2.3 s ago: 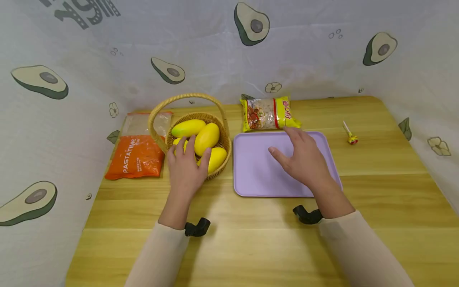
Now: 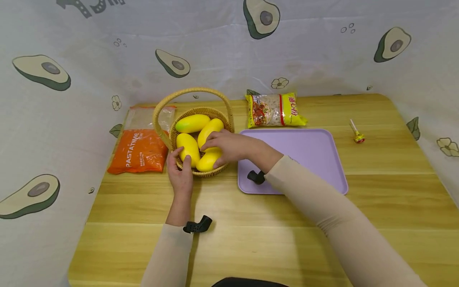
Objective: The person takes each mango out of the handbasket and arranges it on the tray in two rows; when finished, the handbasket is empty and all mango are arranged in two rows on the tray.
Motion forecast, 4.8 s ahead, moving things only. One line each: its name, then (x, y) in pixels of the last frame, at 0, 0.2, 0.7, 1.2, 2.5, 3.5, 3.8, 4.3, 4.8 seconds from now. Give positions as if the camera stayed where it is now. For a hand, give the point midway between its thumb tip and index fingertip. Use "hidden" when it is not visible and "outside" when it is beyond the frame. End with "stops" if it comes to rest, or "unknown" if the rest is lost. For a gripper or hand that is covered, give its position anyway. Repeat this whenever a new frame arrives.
yellow mango: (209, 160) (209, 160) (209, 161) (208, 161) (242, 143) (269, 115) (258, 129) (251, 136) (248, 137)
right hand: (215, 160) (216, 159) (216, 161) (215, 161) (249, 140) (284, 108) (267, 116) (258, 122) (254, 124)

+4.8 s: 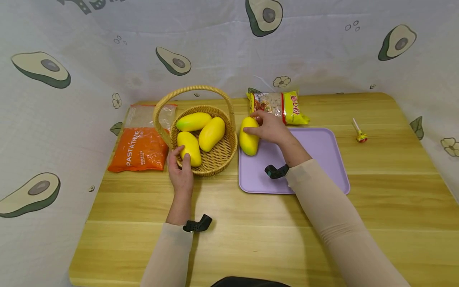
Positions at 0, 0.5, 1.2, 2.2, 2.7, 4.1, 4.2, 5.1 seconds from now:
right hand: (256, 122) (253, 123) (253, 124) (257, 121) (259, 131) (232, 140) (224, 144) (192, 140)

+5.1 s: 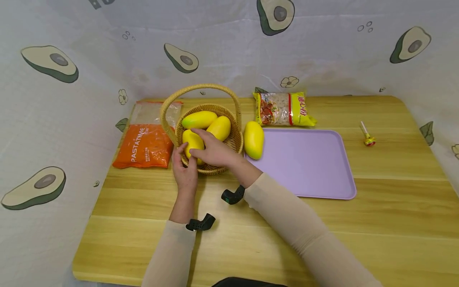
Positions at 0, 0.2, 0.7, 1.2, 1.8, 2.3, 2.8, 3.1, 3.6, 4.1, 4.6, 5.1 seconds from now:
yellow mango: (193, 145) (193, 145) (192, 144) (192, 145) (191, 145) (191, 144) (191, 142) (193, 136) (205, 138) (226, 147) (267, 141) (309, 130)
right hand: (198, 139) (197, 139) (197, 139) (198, 140) (198, 141) (198, 139) (198, 137) (201, 133) (212, 138) (236, 148) (276, 137) (319, 124)

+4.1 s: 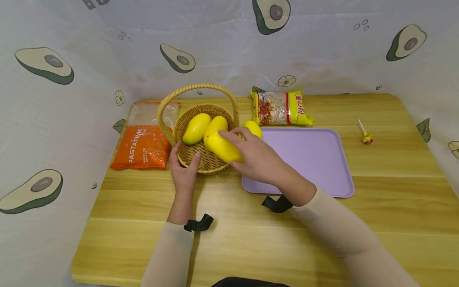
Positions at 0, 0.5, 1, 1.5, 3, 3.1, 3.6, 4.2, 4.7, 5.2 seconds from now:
yellow mango: (224, 147) (264, 140) (307, 129) (317, 135) (312, 137) stops
right hand: (233, 148) (274, 137) (316, 123) (329, 127) (324, 130) (324, 130) (326, 129) (324, 123) (250, 146) (213, 137)

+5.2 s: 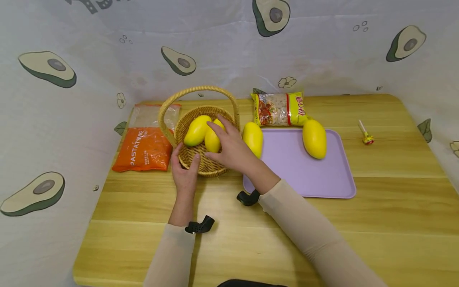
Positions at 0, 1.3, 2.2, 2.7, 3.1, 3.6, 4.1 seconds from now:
yellow mango: (213, 136) (213, 135) (212, 134) (211, 132) (216, 134) (249, 155) (256, 176)
right hand: (215, 138) (212, 137) (213, 137) (211, 133) (218, 136) (252, 158) (258, 181)

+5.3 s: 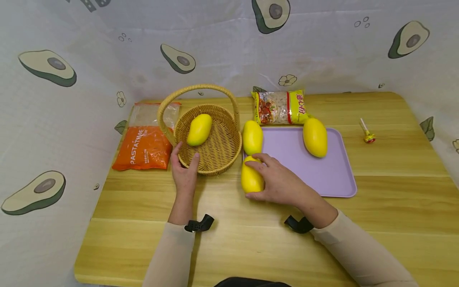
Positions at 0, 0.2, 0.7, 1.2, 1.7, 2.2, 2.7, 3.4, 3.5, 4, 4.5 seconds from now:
right hand: (254, 181) (254, 181) (254, 179) (255, 179) (255, 179) (255, 179) (254, 177) (204, 157) (202, 148) (199, 121) (200, 114)

